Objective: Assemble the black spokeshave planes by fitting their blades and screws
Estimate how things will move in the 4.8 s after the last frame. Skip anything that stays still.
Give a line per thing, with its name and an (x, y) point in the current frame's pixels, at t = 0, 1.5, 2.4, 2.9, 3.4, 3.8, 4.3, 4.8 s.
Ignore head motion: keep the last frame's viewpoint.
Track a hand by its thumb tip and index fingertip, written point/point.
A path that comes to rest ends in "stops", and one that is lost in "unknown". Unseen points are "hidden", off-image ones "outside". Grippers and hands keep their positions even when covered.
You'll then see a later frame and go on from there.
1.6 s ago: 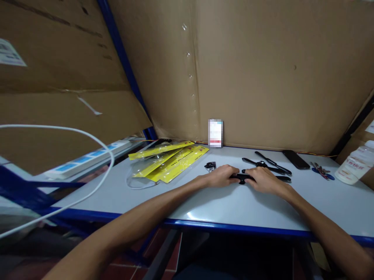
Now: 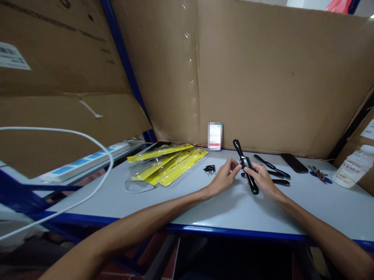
black spokeshave: (245, 165) (203, 143) (215, 171) (220, 174) (220, 177) (223, 182) (223, 183) (221, 177)
left hand: (242, 165)/(238, 167) (204, 140)/(201, 147) (217, 170)/(212, 176) (222, 170)/(215, 182) (223, 177)/(214, 184) (225, 182)/(218, 187) (225, 183)/(216, 188) (224, 179)/(217, 184)
right hand: (243, 167)/(245, 172) (240, 173)/(239, 174) (230, 172)/(232, 172) (249, 186)/(244, 183) (254, 183)/(249, 185) (227, 173)/(230, 175) (225, 171)/(227, 173) (227, 194)/(229, 197)

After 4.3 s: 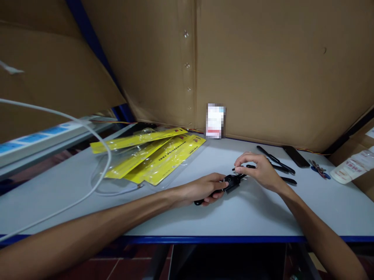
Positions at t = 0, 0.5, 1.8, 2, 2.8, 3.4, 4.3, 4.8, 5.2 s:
black spokeshave: (231, 183) (228, 176) (229, 181) (228, 182) (228, 185) (228, 188) (227, 184) (226, 184) (228, 187)
small silver screw: hidden (240, 197) (225, 177) stops
right hand: (235, 169)/(237, 171) (236, 195)/(240, 199) (227, 171)/(231, 177) (227, 173)/(229, 179) (226, 175)/(227, 181) (230, 176)/(226, 176) (226, 175)/(229, 180) (228, 176)/(225, 178) (227, 176)/(235, 184)

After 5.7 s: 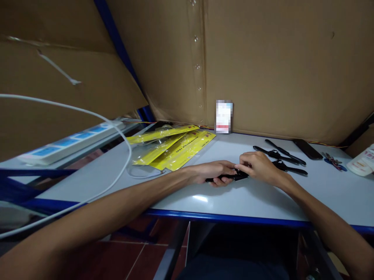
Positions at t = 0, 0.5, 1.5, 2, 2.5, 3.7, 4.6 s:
right hand: (236, 166)/(244, 172) (240, 172)/(238, 170) (238, 165)/(241, 173) (237, 165)/(247, 177) (239, 157)/(251, 171) (241, 155)/(249, 169) (242, 154)/(250, 166)

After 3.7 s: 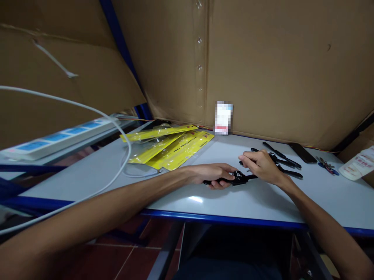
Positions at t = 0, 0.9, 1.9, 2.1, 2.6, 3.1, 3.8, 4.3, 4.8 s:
right hand: (240, 157)/(248, 171) (241, 155)/(249, 168) (242, 153)/(245, 170) (237, 157)/(243, 174) (238, 157)/(244, 170) (236, 161)/(242, 172) (242, 180)/(248, 184) stops

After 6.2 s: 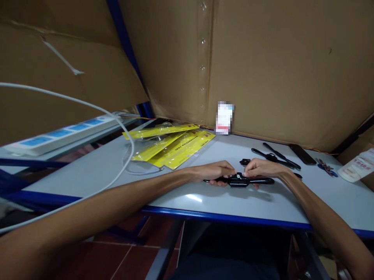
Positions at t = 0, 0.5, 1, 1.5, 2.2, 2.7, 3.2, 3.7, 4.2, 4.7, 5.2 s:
black spokeshave: (238, 180) (243, 179) (243, 178) (243, 178) (243, 178) (240, 176) (239, 161) (227, 148) (230, 151) (232, 147) (232, 147)
black spokeshave: (281, 156) (281, 156) (281, 156) (281, 156) (281, 156) (281, 156) (281, 156) (281, 156) (282, 157) (280, 154) (259, 147)
left hand: (243, 175)/(227, 180) (241, 179)/(230, 182) (241, 176)/(228, 181) (243, 179)/(229, 182) (240, 179)/(228, 181) (239, 180)/(231, 179) (240, 163)/(238, 166) (224, 151)/(226, 149) (224, 154)/(225, 149) (217, 143)/(222, 131) (228, 143)/(230, 132)
right hand: (243, 177)/(252, 181) (249, 180)/(256, 184) (251, 183)/(253, 187) (247, 177)/(253, 186) (243, 168)/(251, 179) (237, 170)/(244, 176) (241, 155)/(244, 161) (279, 142)/(281, 149) (289, 158)/(288, 157) (291, 163)/(288, 163) (272, 151)/(268, 150)

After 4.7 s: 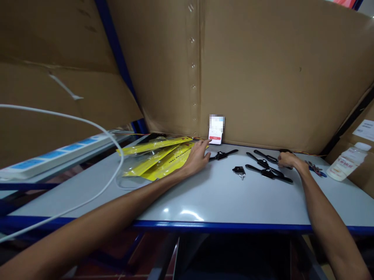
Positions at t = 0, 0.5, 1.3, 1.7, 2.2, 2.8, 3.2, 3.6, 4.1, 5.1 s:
black spokeshave: (271, 159) (249, 153) (228, 168) (217, 153) (235, 153) (227, 160) stops
steel spokeshave blade: hidden hidden hidden hidden hidden hidden hidden hidden (246, 175) (250, 168)
left hand: (210, 153)/(214, 141) (220, 152)/(221, 141) (230, 171)/(219, 175) (226, 155)/(220, 158) (222, 160)/(230, 160) (228, 161)/(224, 170) stops
right hand: (283, 167)/(281, 167) (263, 156)/(259, 156) (241, 161)/(235, 161) (225, 168)/(227, 172) (249, 148)/(254, 152) (244, 151)/(241, 149) (239, 174)/(235, 167) (242, 175)/(242, 170) (243, 165)/(246, 163) (249, 173)/(253, 169)

